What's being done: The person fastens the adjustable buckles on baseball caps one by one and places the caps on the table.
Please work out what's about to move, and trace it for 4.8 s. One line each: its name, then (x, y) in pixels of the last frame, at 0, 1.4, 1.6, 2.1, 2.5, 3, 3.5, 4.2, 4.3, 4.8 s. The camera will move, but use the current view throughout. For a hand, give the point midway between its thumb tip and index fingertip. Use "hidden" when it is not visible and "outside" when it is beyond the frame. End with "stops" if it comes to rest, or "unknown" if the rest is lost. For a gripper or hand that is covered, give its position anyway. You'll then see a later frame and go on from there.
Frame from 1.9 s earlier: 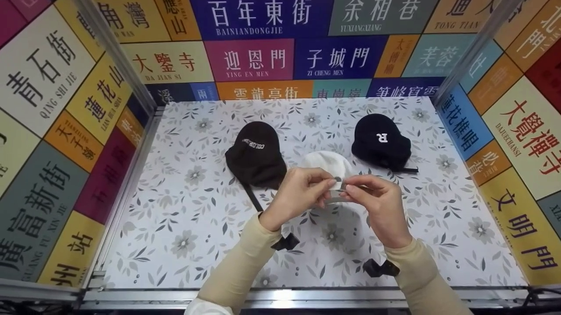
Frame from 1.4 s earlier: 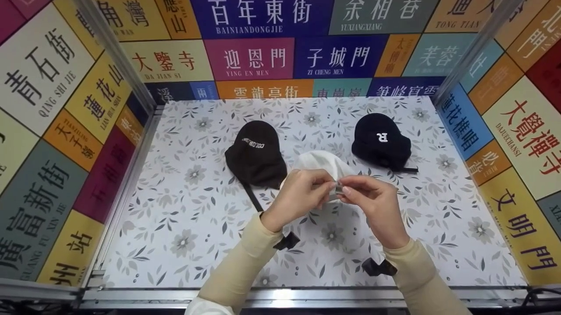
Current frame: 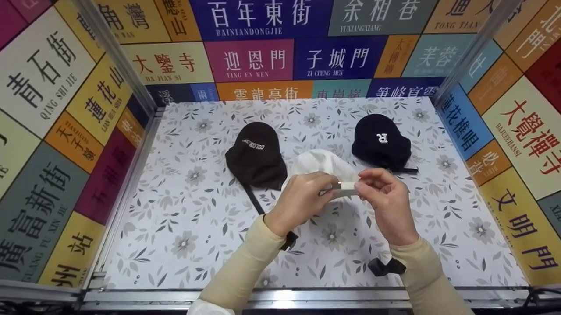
white baseball cap: (321, 170) (325, 170) (325, 170) (327, 171) (326, 170) (329, 171) (331, 171) stops
right hand: (364, 176) (359, 177) (365, 177) (370, 179) (355, 185) (350, 192) (356, 192) (359, 193) (357, 189) (347, 190)

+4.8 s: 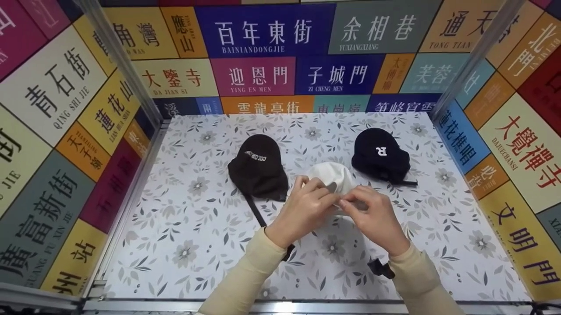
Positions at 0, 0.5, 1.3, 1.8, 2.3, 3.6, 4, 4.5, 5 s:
white baseball cap: (333, 179) (333, 180) (334, 183) (328, 182) (323, 185) (321, 193) (318, 143) (303, 160) (301, 160)
left hand: (346, 197) (344, 198) (341, 200) (343, 203) (343, 210) (341, 218) (320, 210) (296, 208) (281, 201)
right hand: (346, 199) (349, 200) (353, 202) (343, 202) (344, 207) (340, 180) (333, 128) (319, 151) (318, 157)

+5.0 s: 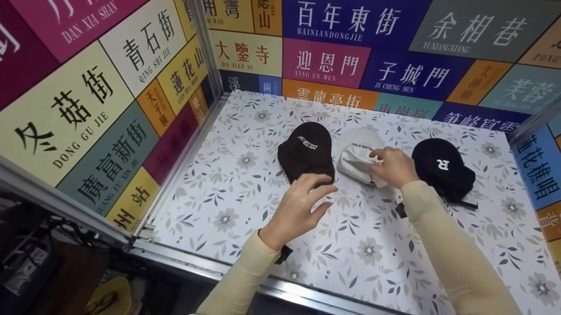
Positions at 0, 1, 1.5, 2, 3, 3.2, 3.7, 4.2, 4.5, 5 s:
white baseball cap: (360, 156) (383, 153) stops
dark brown baseball cap: (307, 153) (307, 153) (307, 153) (309, 155) (311, 145) (314, 142) (348, 159) (374, 200) (376, 207) (373, 205)
left hand: (339, 191) (337, 177) (320, 151) (312, 163) (312, 123) (315, 120) (344, 130) (373, 166) (378, 174) (375, 174)
right hand: (375, 156) (442, 206) (427, 212) (408, 219) (411, 221) (410, 220) (411, 220) (407, 226) (397, 227) (394, 227)

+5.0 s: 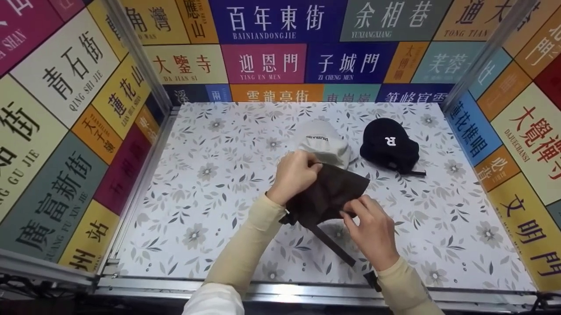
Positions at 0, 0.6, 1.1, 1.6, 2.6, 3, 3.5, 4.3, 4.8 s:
dark brown baseball cap: (328, 192) (322, 182) (321, 175) (306, 182) (315, 177) stops
left hand: (325, 162) (317, 150) (321, 163) (339, 220) (331, 200) (326, 187) stops
right hand: (350, 208) (345, 195) (344, 184) (347, 181) (352, 182) (351, 185) (350, 187) stops

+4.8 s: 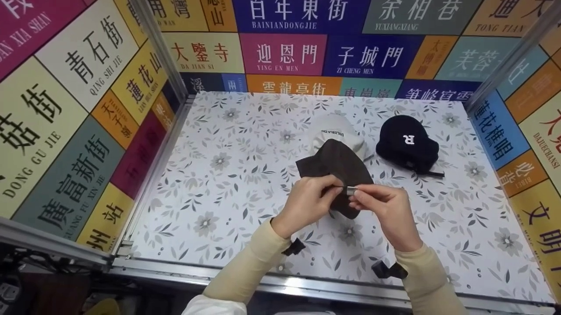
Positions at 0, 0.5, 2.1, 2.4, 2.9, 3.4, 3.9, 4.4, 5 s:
dark brown baseball cap: (336, 171) (333, 171) (327, 165) (326, 163) (329, 169) (330, 174) (331, 175) (329, 161) (328, 157)
left hand: (346, 185) (350, 189) (351, 178) (349, 173) (347, 160) (348, 148) (346, 142) stops

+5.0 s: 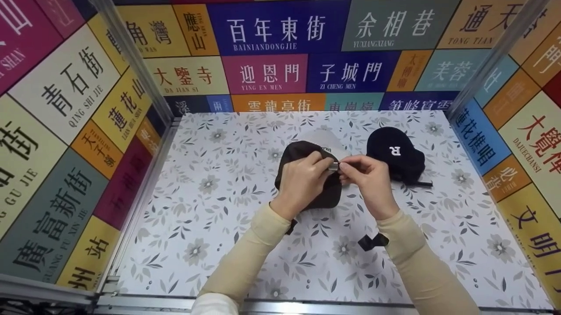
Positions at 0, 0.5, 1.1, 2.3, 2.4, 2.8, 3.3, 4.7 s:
dark brown baseball cap: (315, 178) (315, 189) (318, 201) (326, 211) (326, 211) (322, 212) (322, 211) (316, 219)
left hand: (335, 161) (335, 163) (340, 166) (345, 175) (345, 175) (343, 175) (339, 175) (336, 173)
right hand: (347, 161) (354, 161) (354, 160) (352, 171) (354, 172) (355, 172) (353, 171) (340, 171)

